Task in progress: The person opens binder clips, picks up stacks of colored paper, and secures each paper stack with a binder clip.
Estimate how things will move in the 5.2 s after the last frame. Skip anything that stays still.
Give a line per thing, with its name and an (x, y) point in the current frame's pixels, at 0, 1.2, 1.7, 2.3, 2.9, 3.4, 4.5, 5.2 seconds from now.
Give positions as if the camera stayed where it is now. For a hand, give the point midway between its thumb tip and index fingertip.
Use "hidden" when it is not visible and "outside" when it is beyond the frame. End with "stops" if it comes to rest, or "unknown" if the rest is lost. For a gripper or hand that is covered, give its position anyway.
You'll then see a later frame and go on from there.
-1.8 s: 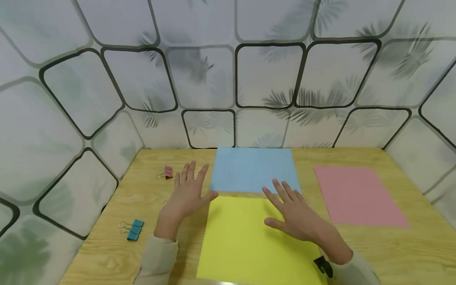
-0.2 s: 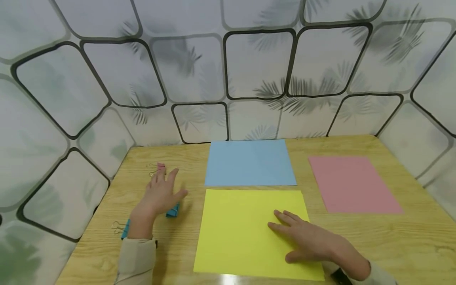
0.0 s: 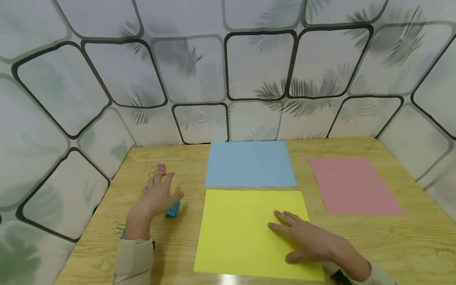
blue binder clip: (172, 210) (172, 209) (172, 210) (174, 210) (172, 206) (173, 180) (161, 156) (162, 154)
left hand: (179, 182) (171, 202) (165, 207) (166, 203) (165, 195) (161, 176) (161, 163) (166, 161)

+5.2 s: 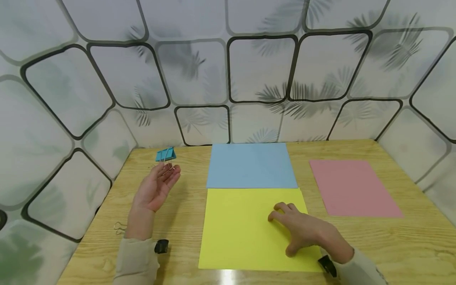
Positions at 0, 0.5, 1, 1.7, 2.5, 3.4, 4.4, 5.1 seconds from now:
blue binder clip: (165, 154) (164, 153) (164, 152) (163, 150) (163, 150) (156, 149) (158, 150) (160, 150)
yellow paper stack: (257, 228) (257, 228) (257, 228) (257, 228) (257, 228) (257, 228) (257, 228) (265, 222)
right hand: (277, 236) (278, 226) (289, 207) (290, 210) (291, 210) (290, 206) (288, 206) (303, 189)

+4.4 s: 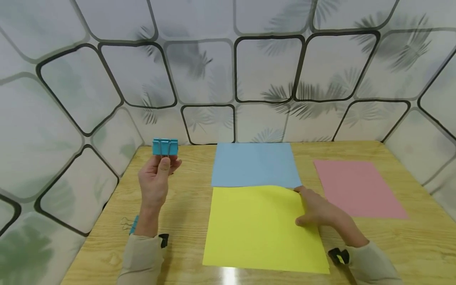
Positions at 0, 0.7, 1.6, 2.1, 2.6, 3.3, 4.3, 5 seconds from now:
blue binder clip: (165, 147) (167, 148) (164, 148) (153, 147) (156, 151) (157, 155) (151, 169) (157, 169)
yellow paper stack: (261, 226) (269, 221) (272, 214) (272, 212) (271, 213) (272, 210) (272, 211) (277, 206)
left hand: (171, 156) (173, 156) (169, 156) (158, 151) (159, 152) (158, 157) (153, 166) (160, 163)
right hand: (293, 205) (308, 189) (305, 183) (300, 191) (299, 194) (302, 187) (300, 189) (306, 179)

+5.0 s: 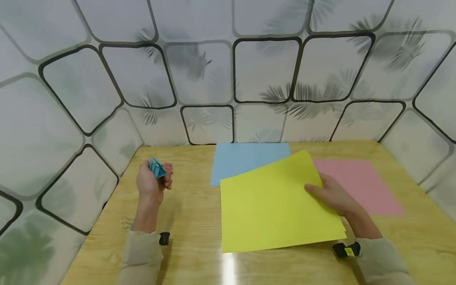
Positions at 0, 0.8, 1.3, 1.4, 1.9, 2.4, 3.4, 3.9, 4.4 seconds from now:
blue binder clip: (157, 168) (188, 163) (206, 168) (209, 169) (218, 175) (224, 179) stops
yellow paper stack: (275, 204) (291, 167) (292, 171) (291, 171) (289, 174) (283, 178) hidden hidden (283, 180)
left hand: (160, 162) (178, 158) (195, 161) (198, 162) (209, 168) (218, 172) stops
right hand: (304, 178) (333, 153) (331, 155) (330, 156) (326, 158) (319, 160) unknown

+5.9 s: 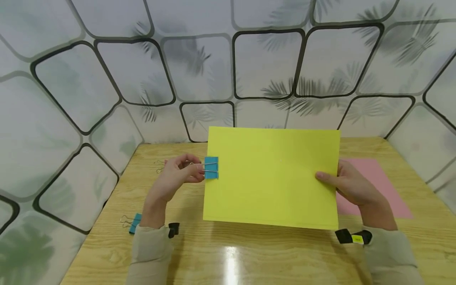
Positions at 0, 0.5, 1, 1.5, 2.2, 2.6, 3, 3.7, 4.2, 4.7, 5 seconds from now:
blue binder clip: (211, 168) (209, 175) (208, 177) (209, 185) (207, 201) (210, 209) (212, 212) (211, 218) (211, 216) stops
yellow paper stack: (271, 177) (268, 184) (269, 185) (269, 194) (265, 210) (265, 216) (265, 220) (261, 229) (261, 227) (260, 225) (259, 224)
left hand: (202, 167) (198, 177) (199, 173) (200, 182) (198, 202) (200, 209) (203, 214) (204, 215) (203, 211) stops
right hand: (312, 171) (312, 187) (325, 192) (322, 195) (320, 210) (320, 217) (319, 220) (312, 224) stops

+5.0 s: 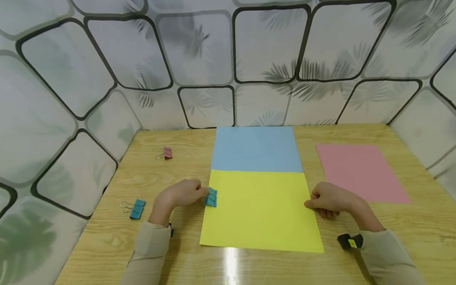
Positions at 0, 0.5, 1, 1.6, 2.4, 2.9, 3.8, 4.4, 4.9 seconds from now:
right hand: (312, 207) (313, 206) (314, 205) (314, 205) (313, 205) (312, 202) (291, 149) (274, 143) (269, 147)

